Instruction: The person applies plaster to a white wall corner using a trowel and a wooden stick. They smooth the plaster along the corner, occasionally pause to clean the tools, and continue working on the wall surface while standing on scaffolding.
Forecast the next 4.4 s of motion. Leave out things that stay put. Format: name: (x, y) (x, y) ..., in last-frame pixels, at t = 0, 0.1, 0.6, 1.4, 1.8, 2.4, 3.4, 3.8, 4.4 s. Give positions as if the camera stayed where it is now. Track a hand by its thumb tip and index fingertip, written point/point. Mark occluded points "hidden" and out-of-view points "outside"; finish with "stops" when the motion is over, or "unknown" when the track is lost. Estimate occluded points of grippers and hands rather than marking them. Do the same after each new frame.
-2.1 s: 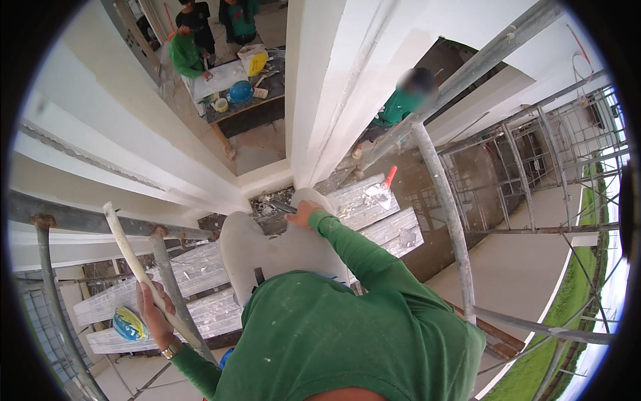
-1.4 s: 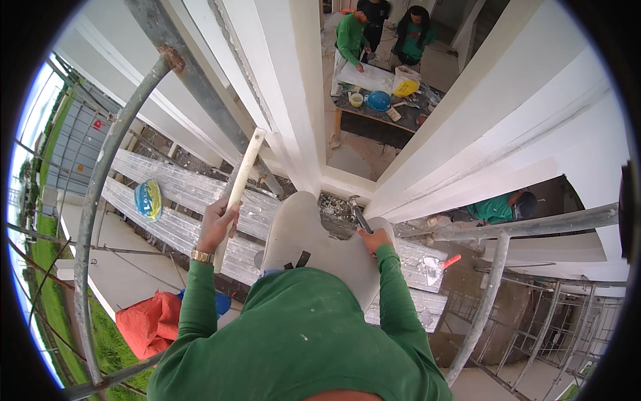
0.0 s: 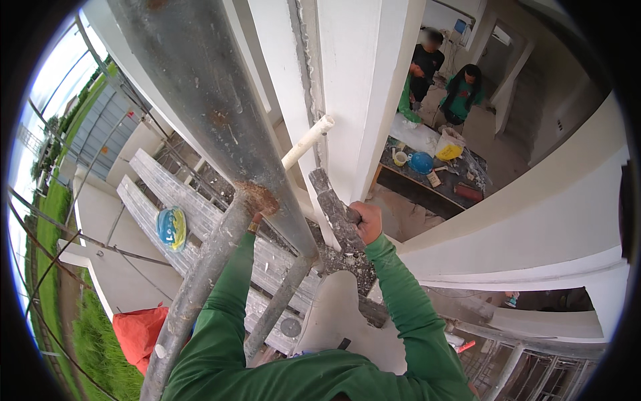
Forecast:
cream-white stick: (288, 160) (281, 159) (292, 149) (288, 211) (290, 224) (287, 215) stops
claw hammer with black handle: (349, 216) (345, 208) (351, 194) (357, 261) (350, 275) (330, 248) (325, 230) (330, 235) (334, 237)
left hand: (286, 170)/(280, 173) (274, 174)/(273, 176) (277, 167)/(279, 172) (296, 217)/(285, 218) (296, 229)/(286, 229) (298, 217)/(288, 215) stops
right hand: (336, 223)/(350, 217) (334, 214)/(348, 207) (340, 202)/(355, 197) (351, 268)/(363, 274) (343, 280)/(348, 288) (332, 237)/(330, 238) (327, 225)/(328, 226) (327, 228)/(329, 229) (330, 229)/(333, 232)

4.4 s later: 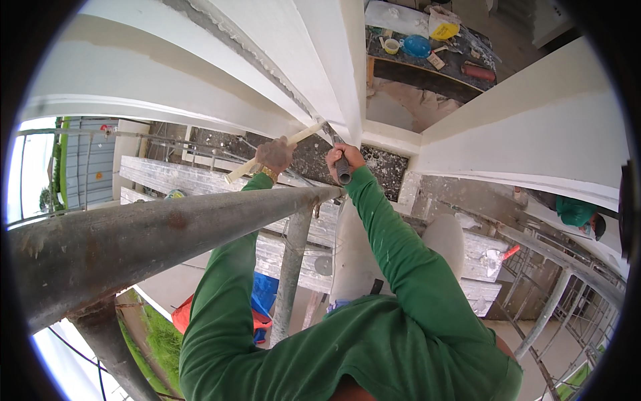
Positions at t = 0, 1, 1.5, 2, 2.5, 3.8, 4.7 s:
cream-white stick: (277, 149) (275, 146) (276, 150) (273, 152) (284, 170) (250, 134) (290, 153)
claw hammer with black handle: (340, 156) (337, 169) (340, 169) (340, 178) (397, 208) (408, 230) (366, 171)
left hand: (294, 146)/(283, 149) (292, 144)/(282, 145) (293, 147)/(283, 148) (289, 147)/(277, 148) (285, 173)/(281, 182) (262, 141)/(255, 146) (301, 149)/(291, 156)
right hand: (332, 148)/(336, 151) (332, 158)/(333, 160) (337, 165)/(338, 166) (336, 165)/(337, 169) (390, 211)/(390, 208) (401, 232)/(403, 234) (361, 176)/(368, 174)

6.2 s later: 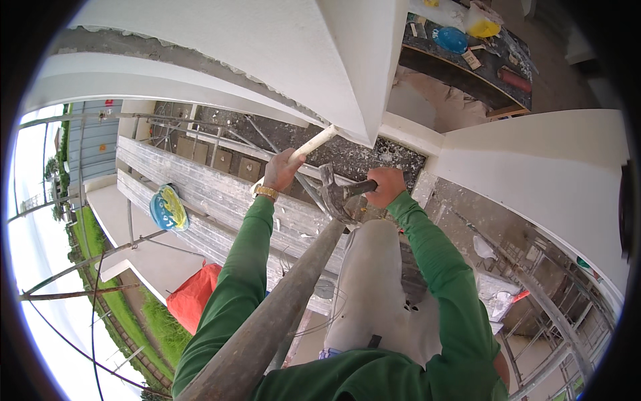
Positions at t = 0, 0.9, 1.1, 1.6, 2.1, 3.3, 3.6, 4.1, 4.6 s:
cream-white stick: (292, 157) (289, 156) (290, 155) (288, 156) (290, 155) (272, 230) (256, 256) (246, 290) (249, 299)
claw hammer with black handle: (362, 187) (361, 174) (367, 193) (364, 183) (362, 174) (444, 277) (449, 282) (455, 277) (450, 275)
left hand: (306, 156)/(294, 161) (304, 155)/(292, 158) (305, 154)/(293, 156) (304, 154)/(292, 157) (305, 151)/(294, 158) (276, 231)/(275, 239) (255, 255)/(264, 263) (251, 295)/(252, 290) (256, 301)/(253, 298)
right hand: (367, 189)/(371, 183) (366, 185)/(371, 179) (364, 189)/(369, 182) (369, 190)/(374, 186) (364, 184)/(367, 177) (444, 288)/(452, 282) (446, 292)/(454, 286) (451, 285)/(458, 277) (445, 282)/(454, 275)

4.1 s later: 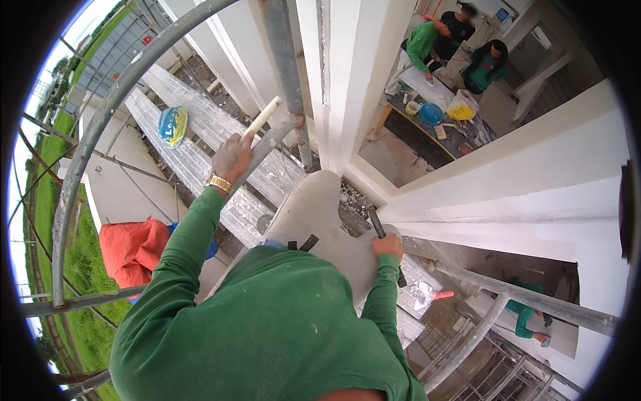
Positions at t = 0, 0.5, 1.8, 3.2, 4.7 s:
right hand: (378, 239)/(384, 239) (373, 236)/(381, 237) (369, 228)/(379, 230) stops

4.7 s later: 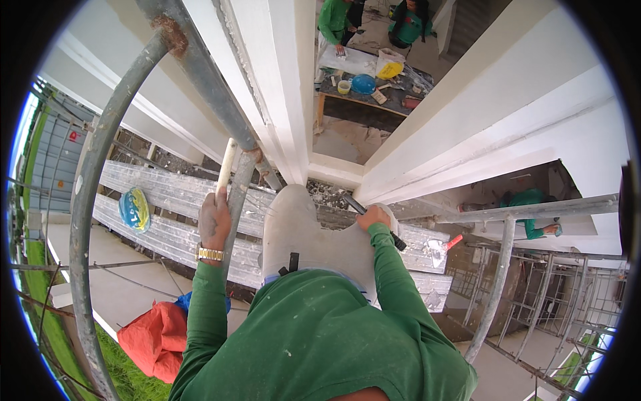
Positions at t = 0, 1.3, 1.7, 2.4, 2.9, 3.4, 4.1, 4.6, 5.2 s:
cream-white stick: hidden (222, 188) (219, 187) (245, 154) (242, 148) (241, 150) (240, 151) (242, 149) (241, 158)
claw hammer with black handle: (364, 213) (364, 212) (366, 216) (311, 172) (291, 164) (291, 168) (295, 160) (291, 158) (299, 175)
right hand: (359, 217)/(369, 215) (358, 216)/(369, 214) (360, 220)/(374, 220) (307, 179)/(316, 181) (291, 167)/(296, 165) (292, 170)/(296, 167) (294, 163)/(300, 161) (292, 164)/(299, 162) (298, 179)/(301, 176)

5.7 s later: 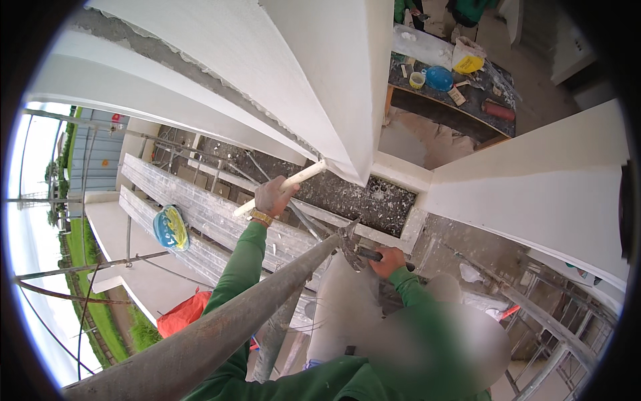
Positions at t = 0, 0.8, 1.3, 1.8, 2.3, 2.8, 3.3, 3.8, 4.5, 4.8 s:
cream-white stick: (281, 186) (280, 184) (280, 185) (282, 204) (284, 186) (279, 185) (278, 183) (274, 234) (258, 257) (260, 210)
claw hammer with black handle: (374, 256) (357, 208) (350, 208) (374, 239) (387, 252) (347, 204) (350, 212) (406, 257) (444, 278) (446, 279)
left hand: (299, 186)/(284, 189) (297, 183)/(282, 187) (297, 183)/(283, 186) (296, 201)/(287, 206) (301, 186)/(287, 190) (299, 183)/(285, 186) (297, 181)/(283, 184) (286, 234)/(281, 235) (268, 254)/(265, 253) (283, 197)/(278, 193)
right hand: (371, 258)/(374, 253) (353, 205)/(361, 201) (352, 209)/(359, 204) (375, 246)/(379, 239) (386, 255)/(391, 250) (353, 206)/(360, 203) (352, 210)/(357, 203) (405, 266)/(411, 257) (439, 284)/(447, 284) (440, 283)/(449, 282)

